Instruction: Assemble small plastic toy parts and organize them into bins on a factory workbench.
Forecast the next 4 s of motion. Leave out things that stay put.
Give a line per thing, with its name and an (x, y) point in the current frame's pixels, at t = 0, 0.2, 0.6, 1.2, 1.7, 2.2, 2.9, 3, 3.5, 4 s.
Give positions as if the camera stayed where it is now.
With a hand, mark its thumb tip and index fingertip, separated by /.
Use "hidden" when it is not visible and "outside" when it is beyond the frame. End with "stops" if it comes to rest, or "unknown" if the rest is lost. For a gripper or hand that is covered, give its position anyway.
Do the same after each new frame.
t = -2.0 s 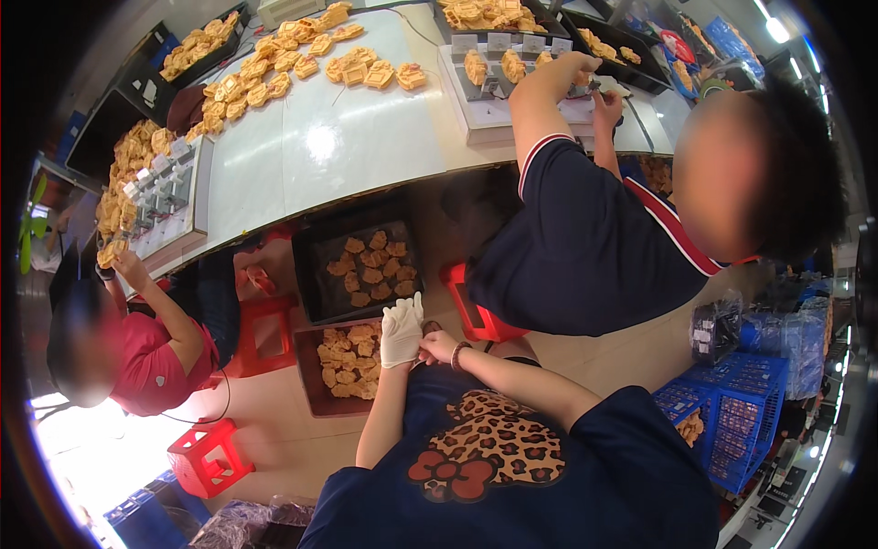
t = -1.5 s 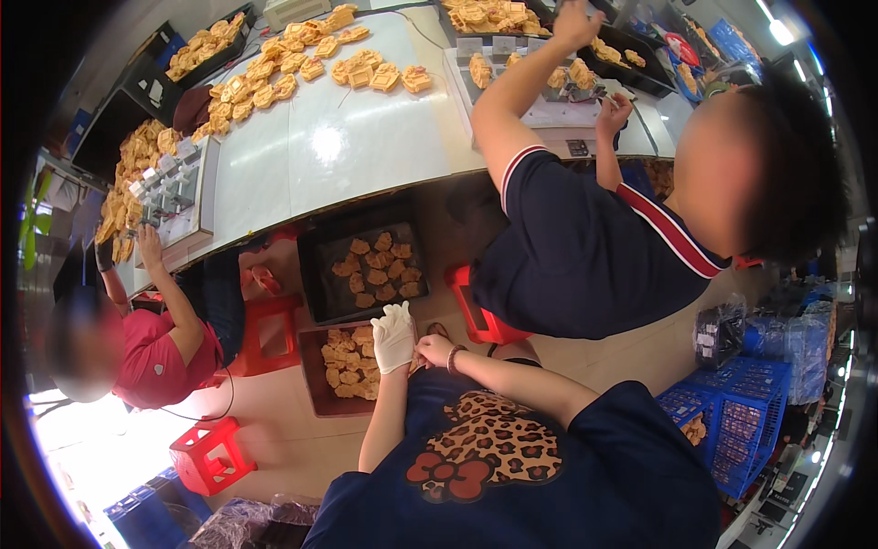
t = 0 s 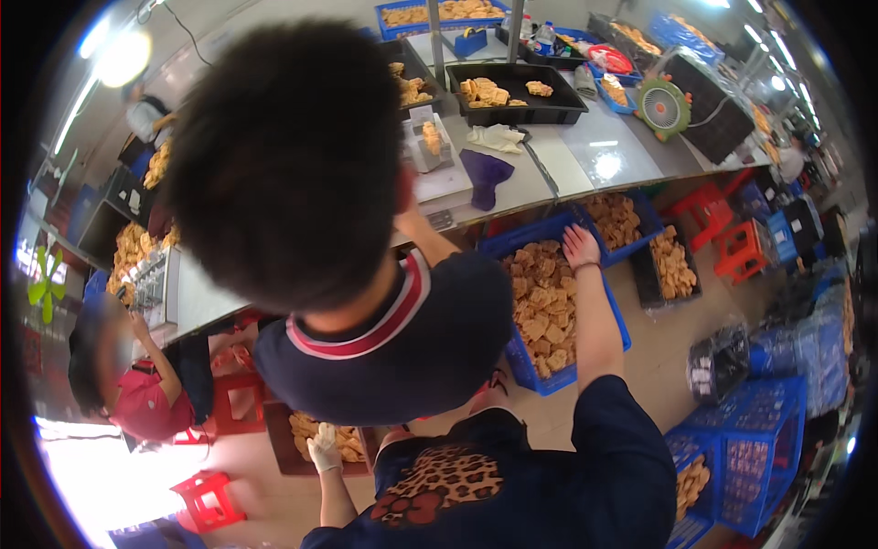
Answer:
left hand: (318, 434)/(321, 424) (349, 478)/(363, 460) (416, 510)/(427, 490) (448, 503)/(447, 489) (446, 512)/(441, 498) (421, 474)/(414, 464) (404, 465)/(412, 451) (401, 463)/(409, 448) (392, 468)/(399, 453) (384, 457)/(392, 445)
right hand: (581, 224)/(571, 221) (531, 162)/(521, 165) (452, 128)/(447, 142) (438, 130)/(438, 144) (539, 241)/(538, 248) (479, 449)/(479, 443) (460, 488)/(451, 480) (458, 490)/(450, 481) (457, 500)/(454, 498) (437, 505)/(437, 503)

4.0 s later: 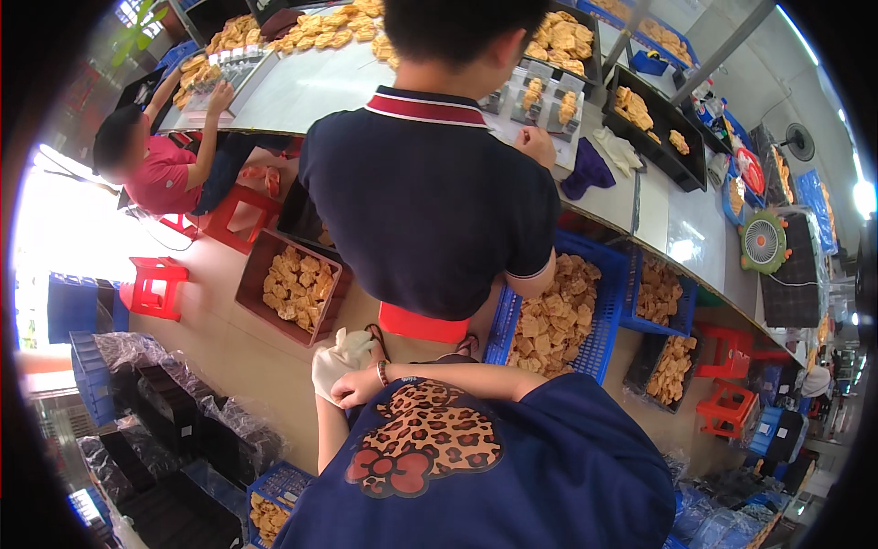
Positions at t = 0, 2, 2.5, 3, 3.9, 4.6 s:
left hand: (324, 337)/(339, 331) (281, 308)/(290, 310) (282, 302)/(299, 306) (276, 283)/(309, 304) (228, 219)/(262, 218) (226, 227)/(260, 231)
right hand: (341, 409)/(342, 407) (295, 322)/(304, 323) (296, 324)/(301, 326) (285, 313)/(288, 315) (287, 227)/(288, 231) (290, 223)/(290, 224)

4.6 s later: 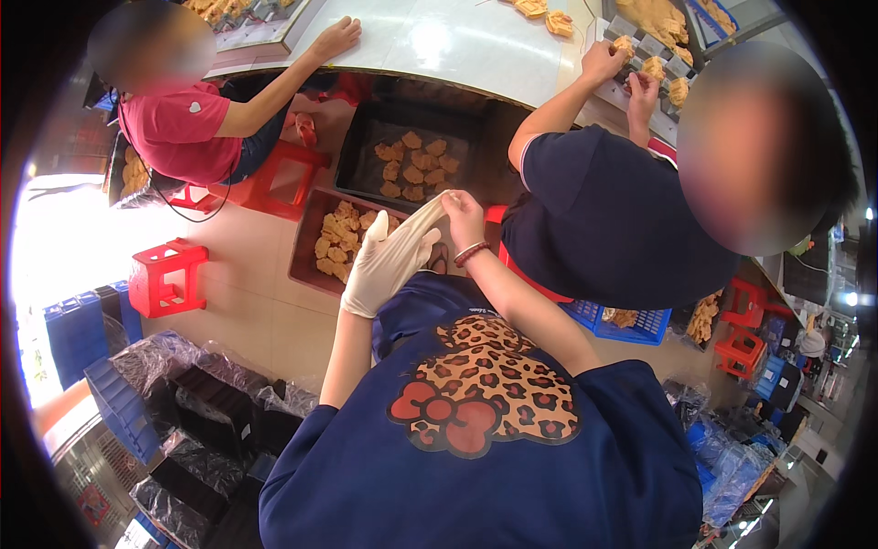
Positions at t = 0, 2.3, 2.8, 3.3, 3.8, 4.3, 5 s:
left hand: (380, 213)/(432, 213) (438, 241)/(439, 222) (402, 200)/(434, 190) (397, 207)/(418, 188) (424, 207)/(444, 206) (400, 225)/(423, 223) (342, 211)/(369, 176)
right hand: (442, 194)/(439, 195) (410, 257)/(417, 248) (393, 267)/(404, 270) (390, 278)/(403, 278) (421, 234)/(429, 239) (397, 257)/(401, 252) (387, 242)/(396, 251)

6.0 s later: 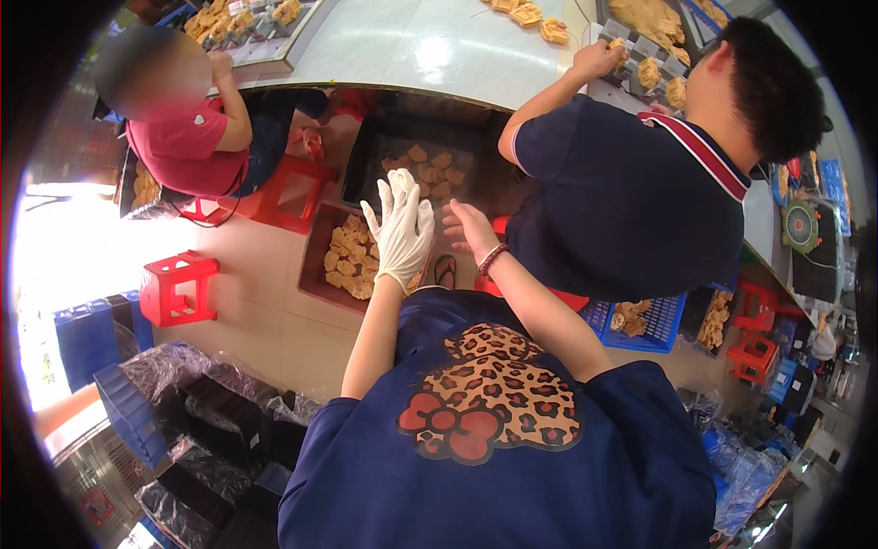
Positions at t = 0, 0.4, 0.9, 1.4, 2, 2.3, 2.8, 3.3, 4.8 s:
left hand: (428, 210)/(412, 178) (426, 223)/(416, 190) (425, 222)/(415, 201) (441, 239)/(423, 201) (361, 223)/(418, 201) (353, 214)/(415, 177) (359, 213)/(422, 191) (356, 223)/(433, 206) (359, 212)/(399, 195)
right hand: (452, 202)/(452, 207) (435, 243)/(432, 251) (432, 240)/(432, 245) (428, 246)/(435, 252) (408, 295)/(425, 286) (414, 268)/(419, 264) (410, 308)/(413, 301) (445, 201)/(454, 197) (401, 281)/(419, 278)

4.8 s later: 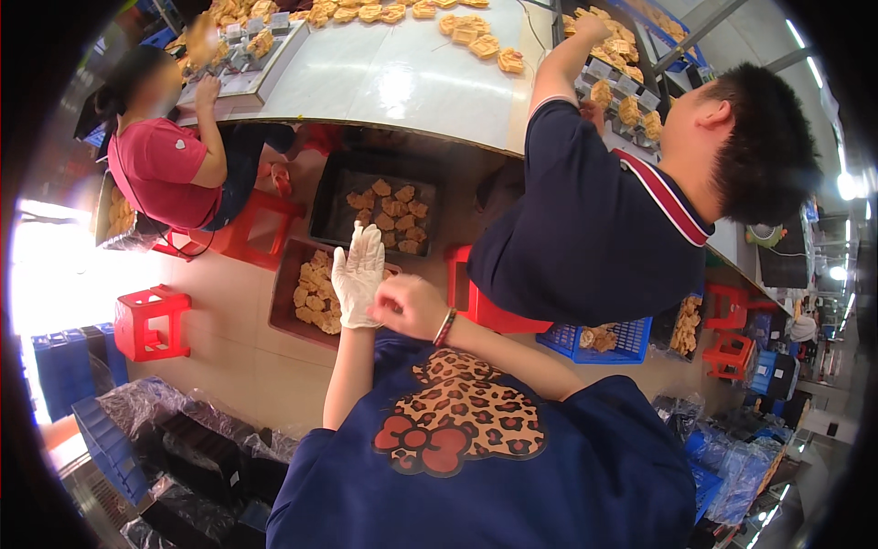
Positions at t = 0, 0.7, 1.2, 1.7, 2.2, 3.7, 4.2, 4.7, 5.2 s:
left hand: (328, 246)/(365, 229) (354, 252)/(376, 251) (359, 252)/(358, 267) (349, 239)/(385, 236) (338, 254)/(370, 255) (354, 94)/(331, 81) (357, 92)/(334, 81) (364, 92)/(341, 79) (359, 98)/(342, 80)
right hand: (370, 311)/(387, 308) (366, 365)/(375, 362) (370, 338)/(380, 338) (380, 307)/(386, 306) (398, 276)/(396, 284) (458, 125)/(465, 130) (458, 127)/(464, 131) (463, 125)/(469, 129) (458, 122)/(462, 129)

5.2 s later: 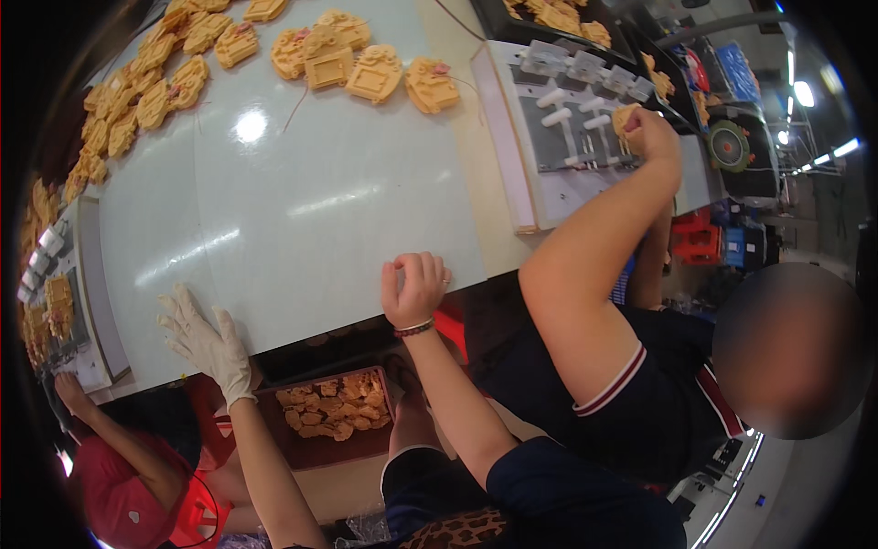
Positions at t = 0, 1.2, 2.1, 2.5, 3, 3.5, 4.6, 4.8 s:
right hand: (390, 262)/(399, 268) (376, 257)/(386, 262) (381, 255)/(389, 259) (384, 259)/(394, 264) (386, 267)/(392, 272) (381, 263)/(389, 266) (374, 272)/(379, 278) (378, 270)/(383, 276)

